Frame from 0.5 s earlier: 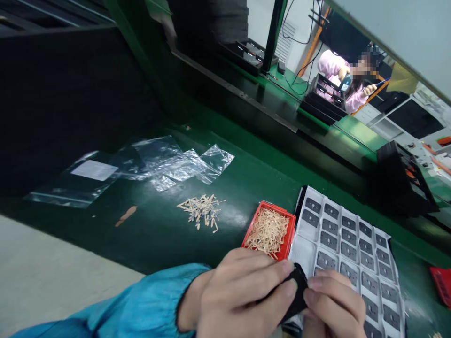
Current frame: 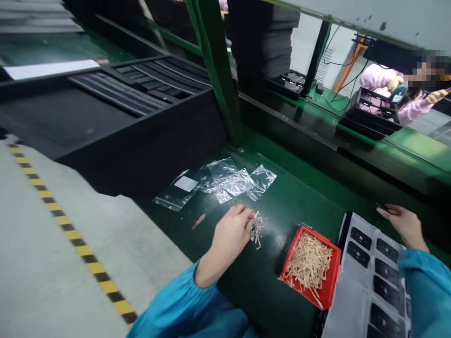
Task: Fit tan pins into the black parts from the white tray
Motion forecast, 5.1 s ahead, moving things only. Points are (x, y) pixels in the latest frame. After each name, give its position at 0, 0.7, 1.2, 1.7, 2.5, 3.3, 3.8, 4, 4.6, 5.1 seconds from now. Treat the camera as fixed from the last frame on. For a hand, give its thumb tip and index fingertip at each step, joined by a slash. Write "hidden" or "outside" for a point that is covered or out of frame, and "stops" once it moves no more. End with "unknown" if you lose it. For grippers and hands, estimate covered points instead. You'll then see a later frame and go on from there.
black plastic part: (381, 207) (404, 229) (404, 229) (404, 229) (404, 229) (404, 229) (404, 229) (404, 229) (404, 229) hidden
black plastic part: (358, 253) (358, 253) (358, 253) (358, 253) (358, 253) (380, 272) (394, 318) (380, 318) outside outside
tan pin: (253, 218) (278, 253) (281, 269) (318, 285) (359, 282) hidden hidden hidden hidden hidden
left hand: (249, 217)/(252, 223) (267, 236)/(273, 250) (280, 264)/(276, 272) (280, 244)/(289, 248) (311, 277)/(314, 246) (340, 233)/(338, 233) (344, 233)/(344, 224) (342, 229)/(342, 221) (343, 221)/(346, 211) (404, 298)/(370, 280)
right hand: (384, 202)/(389, 209) (282, 266)/(275, 264) (283, 269)/(276, 276) (316, 294)/(320, 271) (363, 282)/(354, 276) (381, 275)/(383, 271) (403, 328)/(400, 314) (390, 329)/(385, 311) outside/(395, 334) outside

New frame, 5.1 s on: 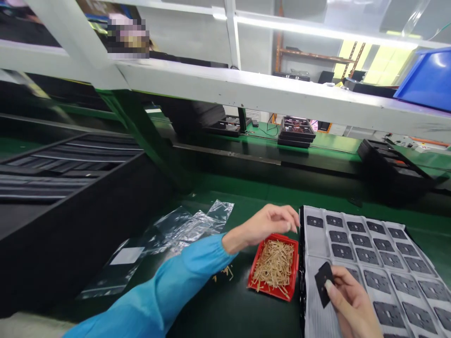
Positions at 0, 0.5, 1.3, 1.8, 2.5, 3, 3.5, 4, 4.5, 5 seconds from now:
black plastic part: (325, 284) (276, 332) (287, 311) (273, 279) (277, 280) (263, 267) (262, 271) (261, 279) (256, 279) (257, 286)
left hand: (296, 227)/(292, 233) (272, 312)/(301, 233) (242, 294)/(279, 250) (278, 279)/(275, 255) (285, 295)/(264, 292) (267, 260)/(272, 262) (266, 268)/(267, 257) (256, 264)/(264, 269) (252, 259)/(255, 273) (250, 267)/(252, 284)
right hand: (327, 284)/(324, 274) outside/(275, 279) (284, 296)/(279, 294) (294, 262)/(294, 268) (284, 265)/(291, 263) (278, 269)/(285, 261) (274, 270)/(281, 262) (270, 280)/(274, 272) (275, 291)/(274, 273) (268, 271)/(271, 264)

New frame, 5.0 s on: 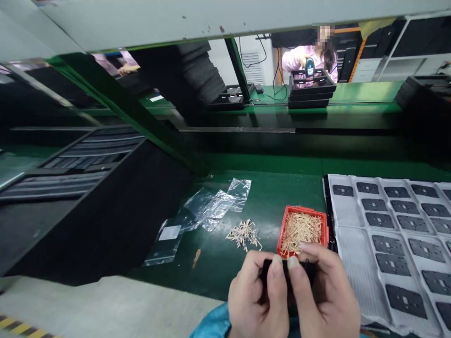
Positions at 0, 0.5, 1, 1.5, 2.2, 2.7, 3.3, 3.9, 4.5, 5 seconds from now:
black plastic part: (288, 273) (284, 276) (278, 302) hidden hidden hidden hidden hidden hidden (280, 192)
left hand: (275, 256)/(281, 273) (271, 255)/(279, 275) (278, 280)/(293, 285) outside outside (293, 332)/(312, 328) outside/(307, 336) (289, 325)/(306, 328) (278, 319)/(298, 326) (241, 234)/(244, 234)
right hand: (298, 259)/(301, 247) (304, 276)/(299, 288) (316, 278)/(312, 263) unknown

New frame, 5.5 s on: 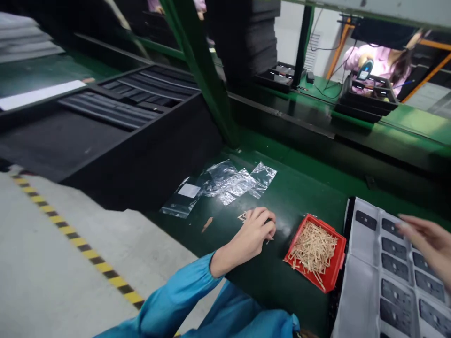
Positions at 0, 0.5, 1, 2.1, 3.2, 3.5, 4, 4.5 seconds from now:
black plastic part: (366, 220) (366, 220) (366, 220) (366, 220) (369, 231) (318, 256) (324, 277) (323, 284)
tan pin: (270, 238) (271, 247) (269, 251) (306, 275) hidden hidden hidden hidden
left hand: (265, 231)/(271, 238) (267, 235)/(266, 247) (276, 255)/(275, 259) (278, 237)/(280, 246) (316, 260)/(313, 242) (327, 247)/(321, 250) (336, 290)/(331, 278) (336, 298)/(334, 305)
right hand: (398, 231)/(399, 226) (304, 293)/(295, 289) (279, 273)/(269, 281) (306, 293)/(302, 284) (369, 231)/(379, 223) (335, 272)/(353, 257) (342, 288)/(341, 286) (338, 291)/(336, 295)

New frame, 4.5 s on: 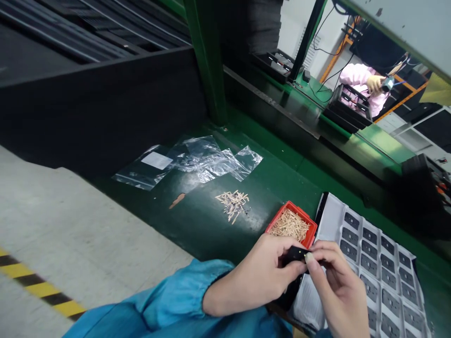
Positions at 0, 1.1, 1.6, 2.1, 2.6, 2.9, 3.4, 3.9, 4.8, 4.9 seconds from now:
black plastic part: (296, 257) (308, 265) (313, 263) (313, 265) (313, 270) (309, 260) (311, 266) (315, 270) (314, 280) (314, 280)
left hand: (309, 264)/(306, 270) (307, 254)/(303, 280) (304, 247)/(303, 271) (310, 246)/(303, 272) (304, 252)/(300, 277) (302, 246)/(303, 268) (306, 254)/(304, 278) (304, 257)/(307, 277) (307, 266)/(304, 290) (307, 264)/(305, 289)
right hand: (310, 259)/(308, 263) (313, 267)/(311, 267) (320, 264)/(343, 243) (333, 265)/(346, 249) (328, 271)/(369, 270) (332, 263)/(348, 248) (324, 261)/(334, 246) (324, 270)/(336, 256) (327, 264)/(332, 253) (331, 267)/(334, 256)

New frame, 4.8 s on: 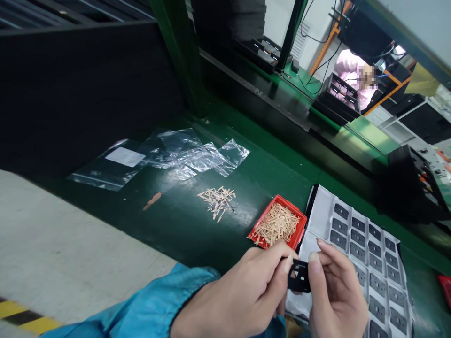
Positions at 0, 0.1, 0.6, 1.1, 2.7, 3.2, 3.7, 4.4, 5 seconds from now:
black plastic part: (300, 276) (299, 277) (300, 289) hidden (285, 277) (327, 173) (307, 157) stops
tan pin: hidden hidden hidden hidden hidden hidden (240, 193) (243, 223) (250, 242)
left hand: (293, 261)/(290, 286) (293, 259)/(291, 285) (292, 265)/(291, 288) (285, 266)/(293, 280) (288, 282)/(304, 282) (230, 204)/(235, 210) (236, 196)/(236, 202) (246, 214)/(249, 228) (246, 225)/(249, 231)
right hand: (315, 257)/(320, 245) (319, 259)/(322, 247) (314, 266)/(319, 252) (316, 272)/(330, 258) (307, 276)/(311, 278) (346, 158)/(339, 160) (296, 221)/(294, 217) (245, 239)/(236, 235) (258, 258)/(247, 257)

